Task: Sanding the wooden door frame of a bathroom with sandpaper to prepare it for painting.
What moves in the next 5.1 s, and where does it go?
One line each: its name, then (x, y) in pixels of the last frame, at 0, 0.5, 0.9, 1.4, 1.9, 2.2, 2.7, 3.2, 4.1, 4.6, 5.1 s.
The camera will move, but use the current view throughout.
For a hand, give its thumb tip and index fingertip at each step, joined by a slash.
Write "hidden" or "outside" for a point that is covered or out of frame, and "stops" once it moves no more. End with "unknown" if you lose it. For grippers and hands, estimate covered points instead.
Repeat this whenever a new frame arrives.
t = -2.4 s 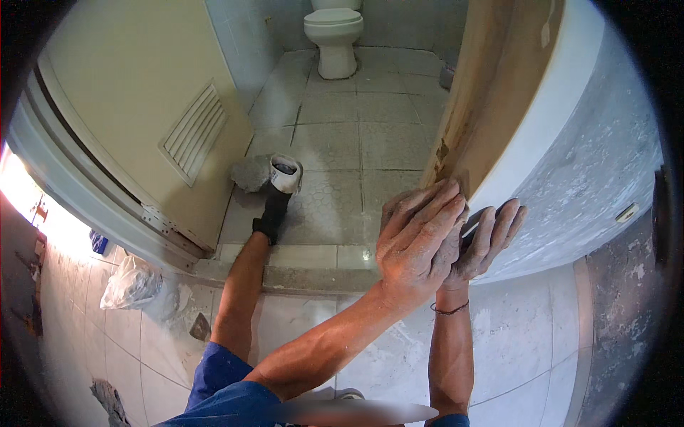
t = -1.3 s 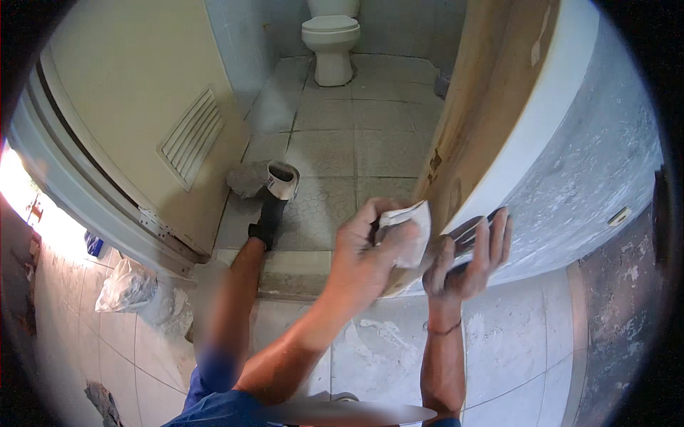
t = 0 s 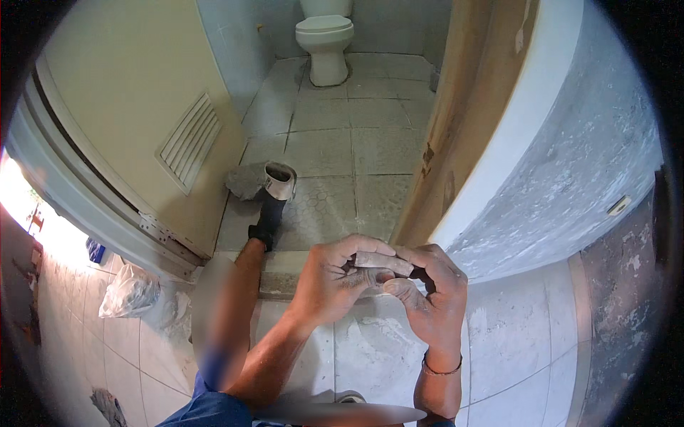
folded pale sandpaper piece: (379, 267) (376, 244) (429, 198) (434, 205) (433, 206) (451, 192) (425, 214) (414, 226) (411, 202) (424, 218) (436, 192)
dark sandpaper piece: (421, 278) (413, 286) (492, 234) (493, 223) (488, 222) (486, 225) (478, 225) stops
left hand: (386, 271)/(385, 249) (380, 254)/(381, 237) (432, 218)/(426, 189) (438, 216)/(425, 194) (441, 216)/(430, 195) (452, 207)/(441, 189) (435, 221)/(424, 207) (430, 228)/(421, 221) (426, 200)/(411, 185) (435, 220)/(423, 208) (446, 199)/(432, 182)
right hand: (385, 281)/(402, 256) (386, 268)/(401, 262) (502, 239)/(509, 219) (481, 214)/(497, 195) (479, 214)/(497, 198) (475, 215)/(492, 200) (470, 235)/(483, 207) (471, 231)/(482, 208) (464, 224)/(477, 209) (465, 226)/(479, 211) (469, 221)/(484, 209)

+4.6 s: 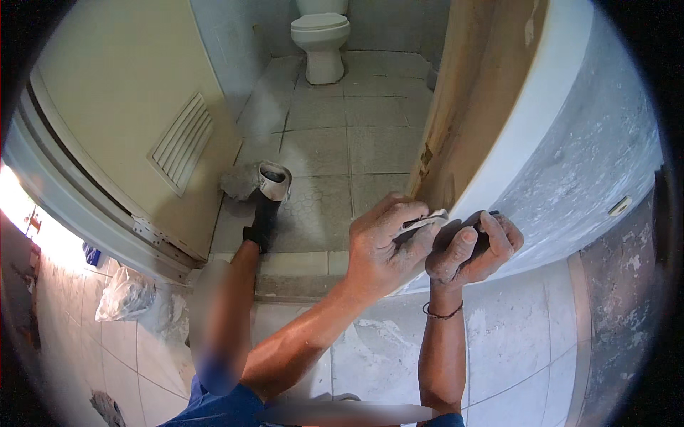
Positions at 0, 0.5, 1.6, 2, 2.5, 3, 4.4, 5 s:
folded pale sandpaper piece: (423, 222) (436, 194) (440, 178) (431, 213) (446, 190) (449, 185) (455, 196) hidden
left hand: (435, 224)/(423, 211) (447, 202)/(432, 183) (440, 204)/(431, 190) (441, 220)/(433, 205) (439, 198)/(435, 182) (444, 190)/(444, 174) (449, 199)/(446, 184) (453, 182)/(452, 166)

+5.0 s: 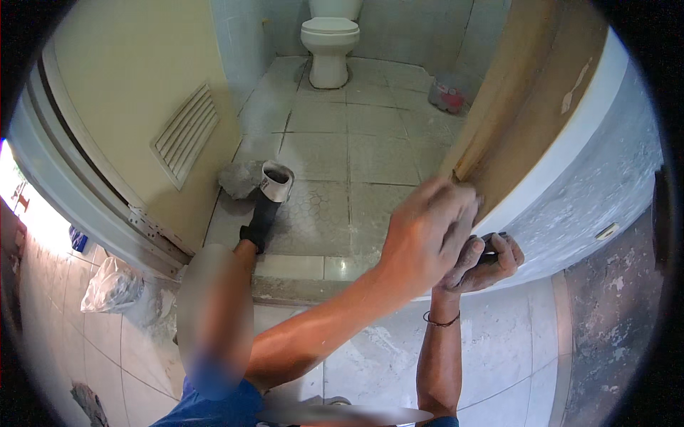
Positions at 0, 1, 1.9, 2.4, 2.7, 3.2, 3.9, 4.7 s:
left hand: (469, 206)/(470, 192) (464, 232)/(471, 211) (455, 224)/(465, 206) (457, 233)/(466, 212) (461, 233)/(468, 212) (459, 227)/(466, 210) (456, 222)/(464, 207) (459, 214)/(466, 201)

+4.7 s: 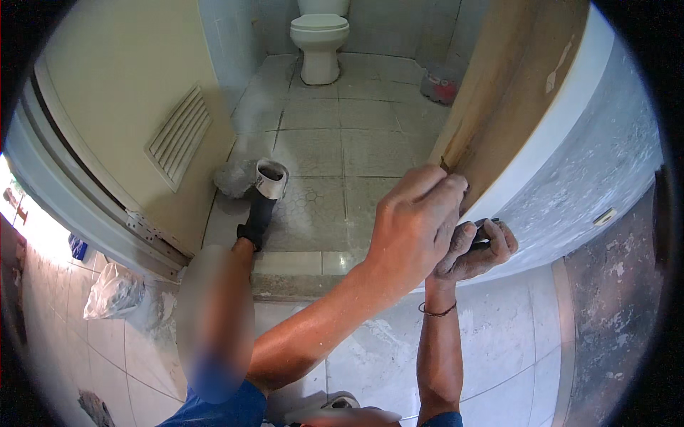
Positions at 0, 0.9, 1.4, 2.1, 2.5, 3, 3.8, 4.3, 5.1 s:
left hand: (452, 202)/(458, 189) (449, 221)/(457, 206) (450, 205)/(456, 191) (444, 200)/(449, 188) (445, 202)/(451, 189) (441, 219)/(447, 207) (438, 211)/(443, 200) (442, 218)/(446, 205) (443, 209)/(446, 198)

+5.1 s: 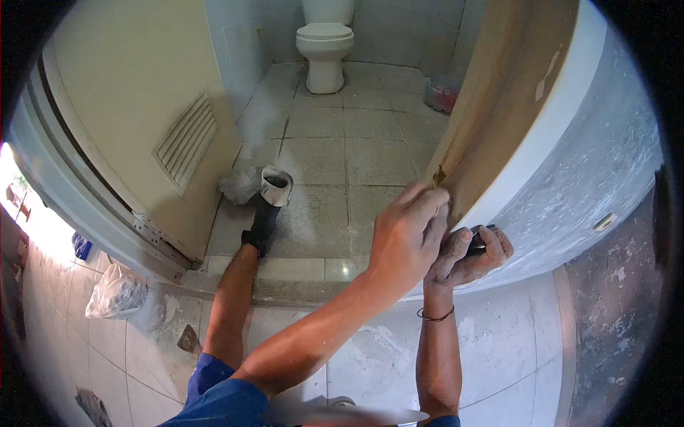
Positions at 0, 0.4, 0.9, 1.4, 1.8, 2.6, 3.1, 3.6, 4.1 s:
folded pale sandpaper piece: hidden (445, 223) (441, 229) (442, 222) (437, 209) (442, 218) (435, 198) (441, 219) (438, 196)

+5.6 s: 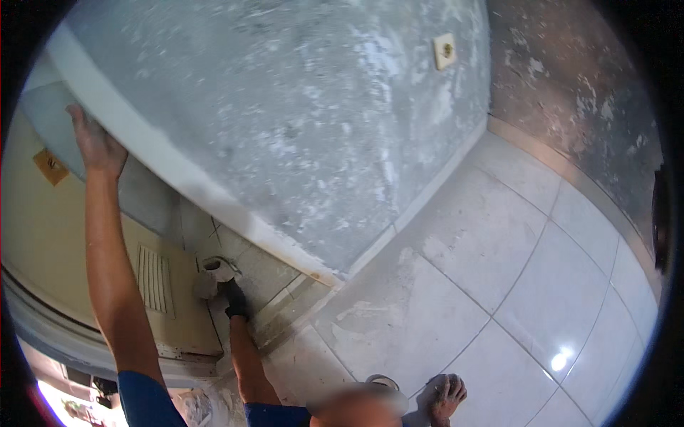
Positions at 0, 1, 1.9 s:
left hand: (75, 103)/(103, 84) (174, 223)/(181, 217) unknown
right hand: (436, 391)/(447, 377) outside unknown

